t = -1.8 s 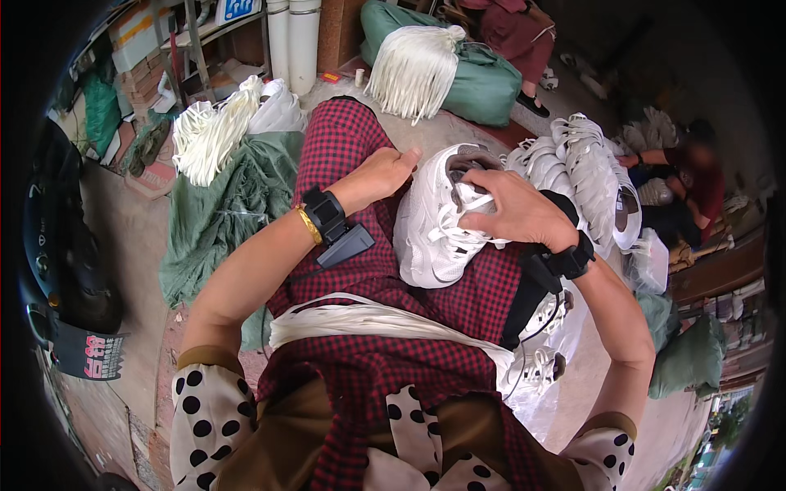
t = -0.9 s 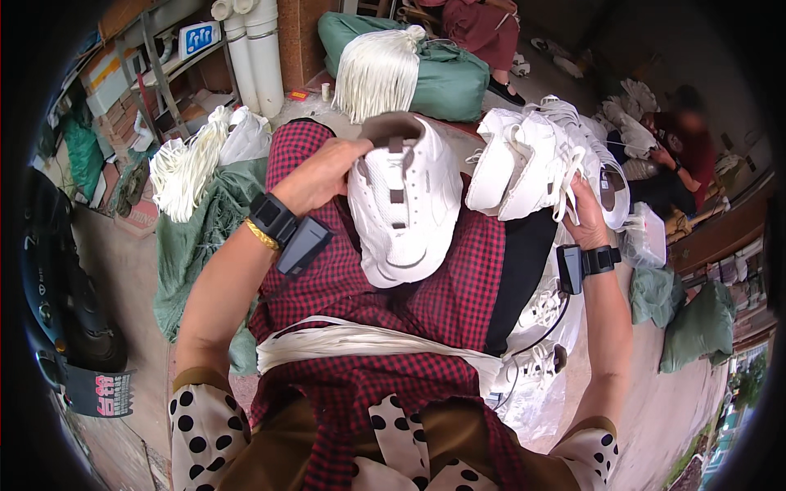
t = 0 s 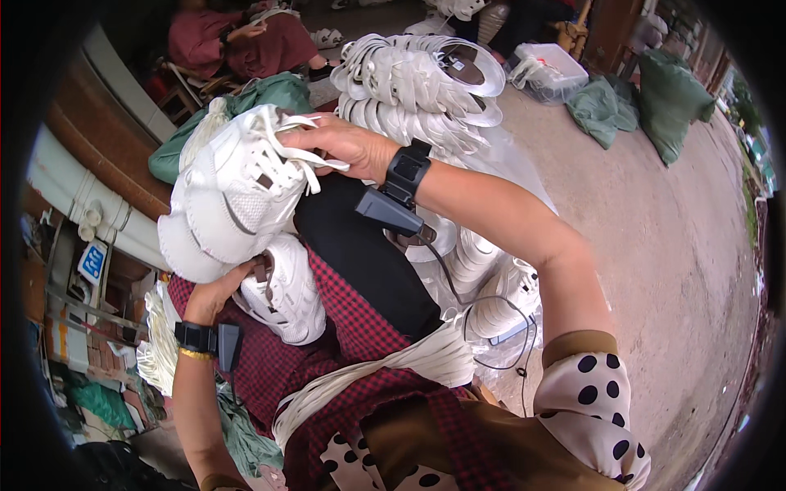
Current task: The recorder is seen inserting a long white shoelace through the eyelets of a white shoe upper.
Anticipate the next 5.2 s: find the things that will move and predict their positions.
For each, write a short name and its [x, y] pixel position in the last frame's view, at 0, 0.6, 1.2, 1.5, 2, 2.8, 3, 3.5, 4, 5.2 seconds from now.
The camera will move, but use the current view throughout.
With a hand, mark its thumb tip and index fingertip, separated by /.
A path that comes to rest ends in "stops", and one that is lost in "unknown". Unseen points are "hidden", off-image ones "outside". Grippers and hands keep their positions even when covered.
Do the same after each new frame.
white laced shoe uppers: [233, 190] [276, 266] [295, 298] hidden hidden hidden hidden hidden hidden hidden
white shoe upper with brown tongue loops: [285, 292] [141, 312] [206, 257] [280, 277] [290, 272] [278, 280] [284, 278] [286, 276] [286, 275] [279, 278]
left hand: [249, 260]/[254, 255] [110, 329]/[118, 319] [149, 240]/[165, 230] [234, 232]/[241, 216] [260, 220]/[255, 238] [255, 269]/[230, 221] [255, 264]/[248, 246] [255, 266]/[248, 249] [257, 265]/[247, 245] [245, 257]/[240, 237]
right hand: [275, 138]/[266, 138] [262, 260]/[252, 232] [328, 182]/[317, 179] [325, 206]/[316, 196] [256, 250]/[275, 191] [257, 228]/[279, 221] [283, 204]/[299, 196] [368, 201]/[365, 195] [338, 170]/[323, 162] [290, 247]/[258, 208]

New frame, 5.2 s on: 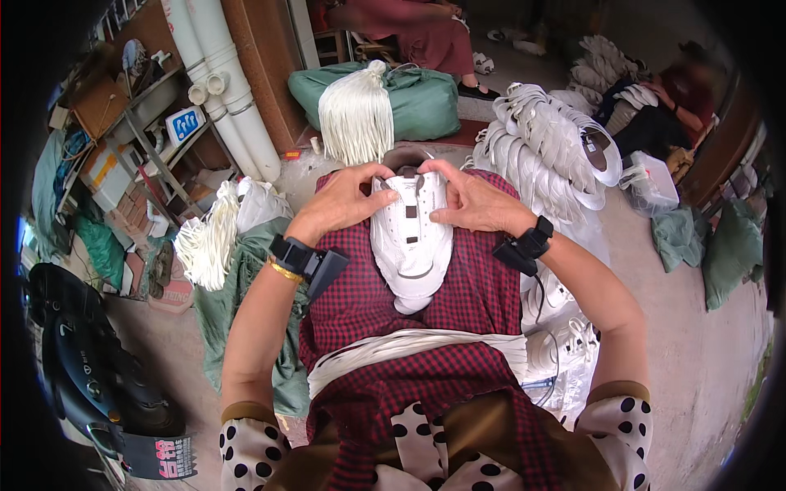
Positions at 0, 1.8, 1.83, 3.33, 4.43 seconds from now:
bundle of white shoelaces: [415, 345] [434, 318] [435, 315] [415, 329] [415, 329]
left hand: [393, 198]/[390, 181] [416, 352]/[410, 333] [413, 343]/[411, 327] [471, 259]/[462, 264] [405, 234]/[403, 225]
right hand: [434, 212]/[422, 167] [461, 299]/[459, 317] [458, 303]/[458, 321] [534, 181]/[522, 169] [435, 232]/[437, 230]

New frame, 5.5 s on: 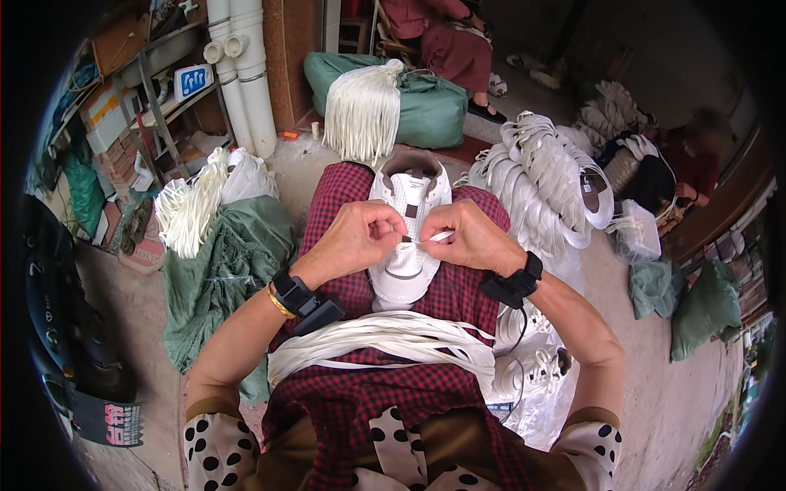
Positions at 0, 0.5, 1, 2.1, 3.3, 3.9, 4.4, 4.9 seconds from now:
long white shoelace: [418, 239] [419, 238] [416, 241] [403, 238] [417, 239] [400, 242] [238, 238] [399, 237]
left hand: [396, 238]/[400, 234] [396, 247]/[403, 239] [389, 247]/[400, 237] [391, 244]/[393, 230] [398, 241]/[401, 236] [388, 245]/[387, 239] [51, 239]/[42, 249] [373, 242]/[371, 227]
right hand: [431, 247]/[430, 239] [426, 241]/[431, 240] [425, 244]/[433, 242] [423, 241]/[423, 233] [429, 235]/[431, 229] [415, 243]/[413, 232] [421, 247]/[416, 229] [436, 244]/[441, 238]

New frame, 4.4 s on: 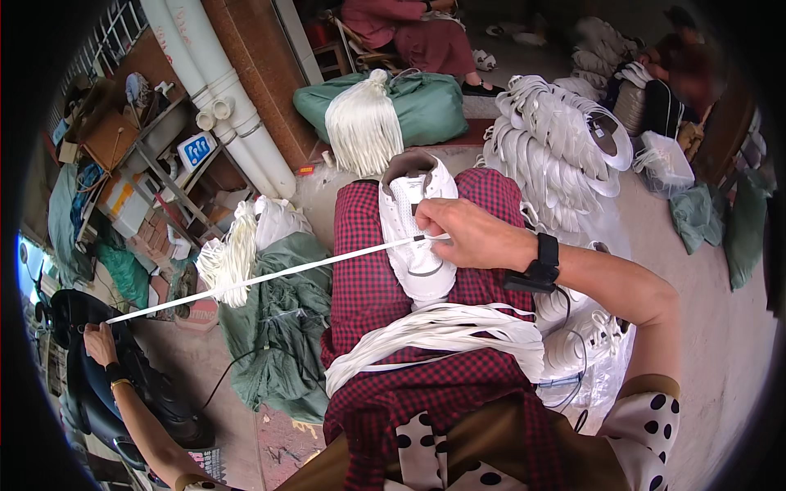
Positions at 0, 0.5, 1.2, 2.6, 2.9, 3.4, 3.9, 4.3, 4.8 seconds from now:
long white shoelace: [282, 271] [422, 238] [424, 236] stops
left hand: [110, 306]/[102, 316] [399, 248]/[394, 234] [196, 290]/[197, 291] [366, 217]/[371, 207] [403, 241]/[407, 233] [401, 243]/[404, 235] [402, 242]/[405, 234] [403, 237]/[408, 221] [400, 242]/[408, 230]
right hand: [444, 242]/[435, 227] [459, 236]/[464, 228] [656, 219]/[658, 219] [459, 211]/[454, 207] [456, 228]/[454, 227] [451, 234]/[446, 229] [447, 228]/[446, 227] [449, 222]/[435, 213] [459, 231]/[445, 224]

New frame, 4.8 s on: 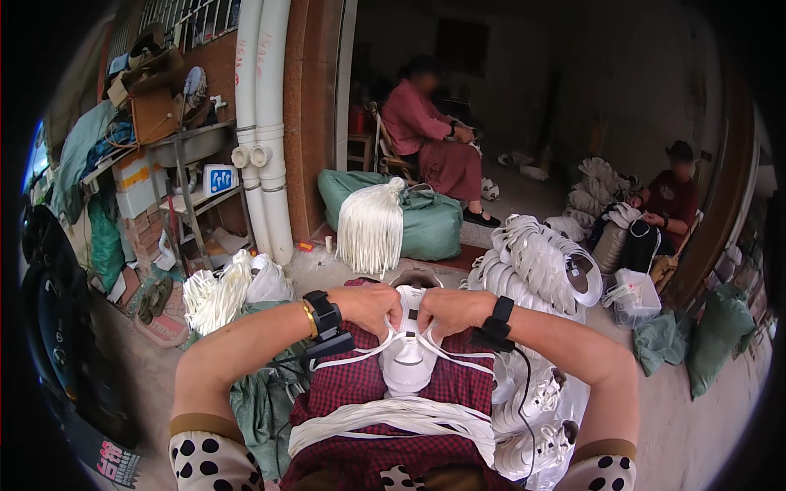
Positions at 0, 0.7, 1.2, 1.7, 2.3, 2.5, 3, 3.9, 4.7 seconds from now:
long white shoelace: [409, 335] [412, 335] [405, 340] [434, 342] [408, 342] [410, 332] [404, 342] [391, 345] [394, 344]
left hand: [383, 337]/[391, 329] [395, 329]/[387, 328] [398, 332]/[393, 326] [413, 328]/[404, 311] [396, 332]/[388, 324] [402, 328]/[387, 319] [392, 335]/[382, 335] [380, 334]/[385, 317] [384, 339]/[379, 326]
right hand: [435, 338]/[424, 330] [424, 324]/[427, 328] [417, 335]/[421, 328] [438, 332]/[446, 329] [426, 320]/[427, 310] [424, 317]/[426, 304] [418, 322]/[423, 314] [406, 333]/[398, 326] [401, 340]/[391, 331]

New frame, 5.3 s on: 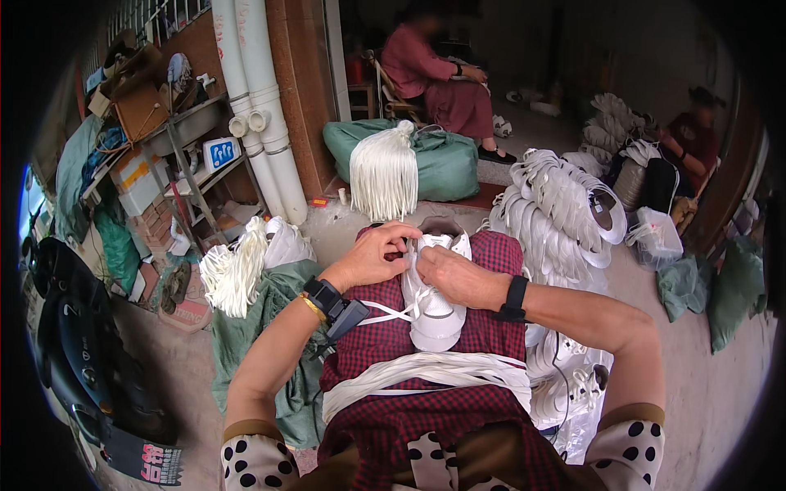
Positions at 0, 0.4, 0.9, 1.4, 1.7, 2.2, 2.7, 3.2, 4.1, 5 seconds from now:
long white shoelace: [420, 296] [419, 300] [429, 291] [430, 291] [444, 288] [433, 292] [438, 288] [438, 290] [431, 277] [433, 285]
left hand: [407, 266]/[422, 236] [415, 255]/[418, 241] [414, 282]/[416, 266] [416, 281]/[419, 262] [415, 282]/[417, 267] [414, 276]/[416, 258] [417, 273]/[417, 244] [427, 271]/[425, 263] [354, 185]/[358, 165] [436, 254]/[439, 253]
right hand: [433, 279]/[430, 275] [433, 278]/[432, 274] [433, 269]/[433, 263] [431, 281]/[436, 273] [490, 192]/[497, 191] [433, 258]/[429, 231] [446, 236]/[440, 230] [455, 262]/[457, 255] [443, 275]/[441, 269] [440, 257]/[434, 246]

